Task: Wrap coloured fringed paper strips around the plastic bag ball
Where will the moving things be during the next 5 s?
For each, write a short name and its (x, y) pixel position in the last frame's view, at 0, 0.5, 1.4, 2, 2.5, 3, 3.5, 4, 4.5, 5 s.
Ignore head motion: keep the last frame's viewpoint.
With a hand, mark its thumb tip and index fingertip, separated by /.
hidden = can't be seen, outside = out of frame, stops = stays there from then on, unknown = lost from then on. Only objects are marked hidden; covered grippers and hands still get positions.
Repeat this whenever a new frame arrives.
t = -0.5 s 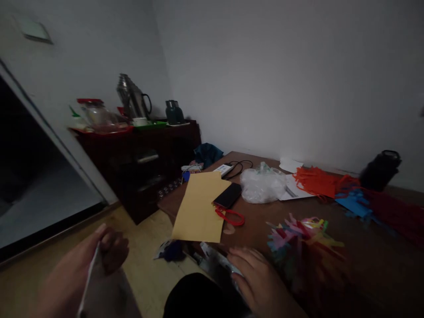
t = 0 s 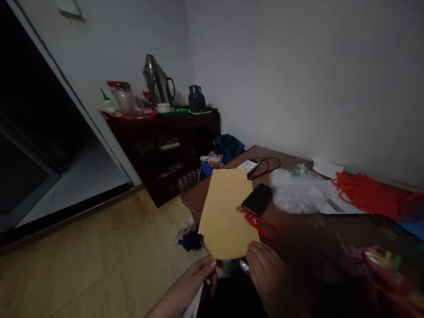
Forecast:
white tassel garland package: (197, 302) (197, 293) (197, 294) (197, 292) (197, 294) outside outside hidden hidden hidden
glossy yellow sticker backing sheet: (229, 228) (237, 257) (231, 256) (231, 256) (232, 258) (241, 260) stops
left hand: (218, 256)/(221, 272) (218, 261)/(221, 267) (226, 260)/(230, 267) (226, 250)/(226, 271) (224, 251)/(226, 271) (200, 252)/(205, 251) outside outside outside outside
right hand: (257, 260)/(246, 255) (271, 295)/(261, 289) (234, 252)/(224, 250) (231, 246)/(229, 257) (229, 248)/(229, 259) (242, 296)/(239, 268) outside outside outside outside

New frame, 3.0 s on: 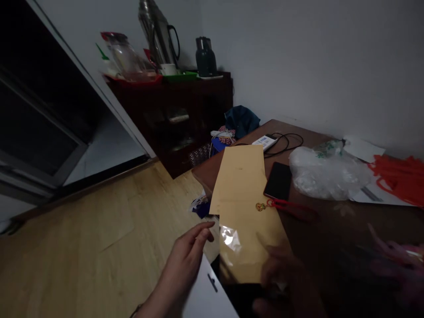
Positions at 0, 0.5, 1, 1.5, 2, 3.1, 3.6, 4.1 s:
white tassel garland package: (207, 296) outside hidden hidden hidden outside (357, 295) (296, 246)
multicoloured fringed paper ball: (394, 269) (394, 269) (394, 269) (394, 269) (394, 269) (394, 269) (394, 269) (384, 278)
left hand: (213, 228)/(217, 226) outside outside unknown
right hand: (259, 279)/(256, 253) outside outside outside outside outside outside (377, 244)/(400, 233)

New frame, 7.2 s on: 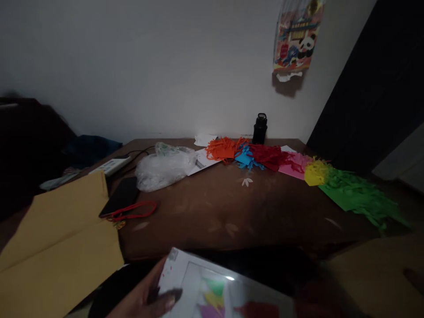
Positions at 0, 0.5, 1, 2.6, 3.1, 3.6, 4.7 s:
white tassel garland package: (225, 292) (219, 277) (213, 263) (202, 287) outside outside outside

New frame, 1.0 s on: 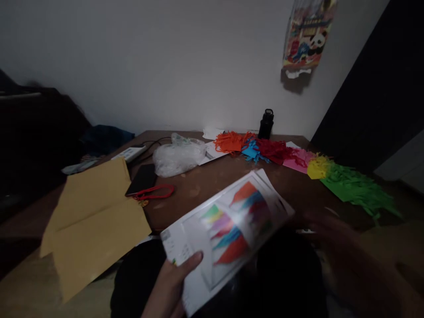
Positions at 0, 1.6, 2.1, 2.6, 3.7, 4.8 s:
white tassel garland package: (227, 234) (219, 250) (197, 281) outside outside outside
right hand: (295, 234)/(278, 219) (235, 272)/(242, 229) unknown

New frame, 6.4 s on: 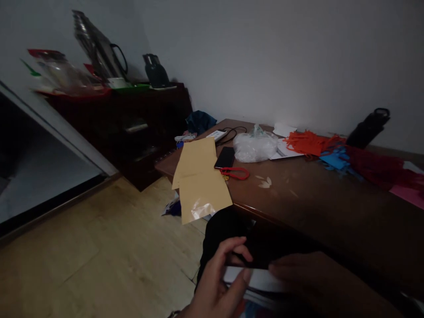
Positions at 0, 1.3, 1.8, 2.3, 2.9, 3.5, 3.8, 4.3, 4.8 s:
white tassel garland package: (255, 290) (276, 290) (281, 292) (270, 291) (228, 257) (157, 238) (167, 224) (171, 217) (163, 216)

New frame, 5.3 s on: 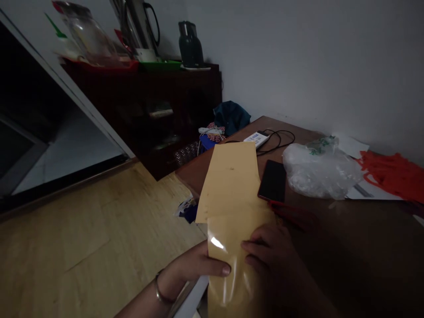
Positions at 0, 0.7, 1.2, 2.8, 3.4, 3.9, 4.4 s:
white tassel garland package: (191, 300) (194, 296) (195, 297) outside hidden hidden hidden
glossy yellow sticker backing sheet: (238, 261) (239, 253) (239, 254) (255, 266) stops
left hand: (227, 277)/(241, 255) (231, 272)/(244, 246) (232, 272)/(244, 250) (159, 298)/(172, 285) unknown
right hand: (247, 249)/(241, 248) (249, 244)/(249, 259) (252, 246)/(252, 258) outside/(236, 311) unknown

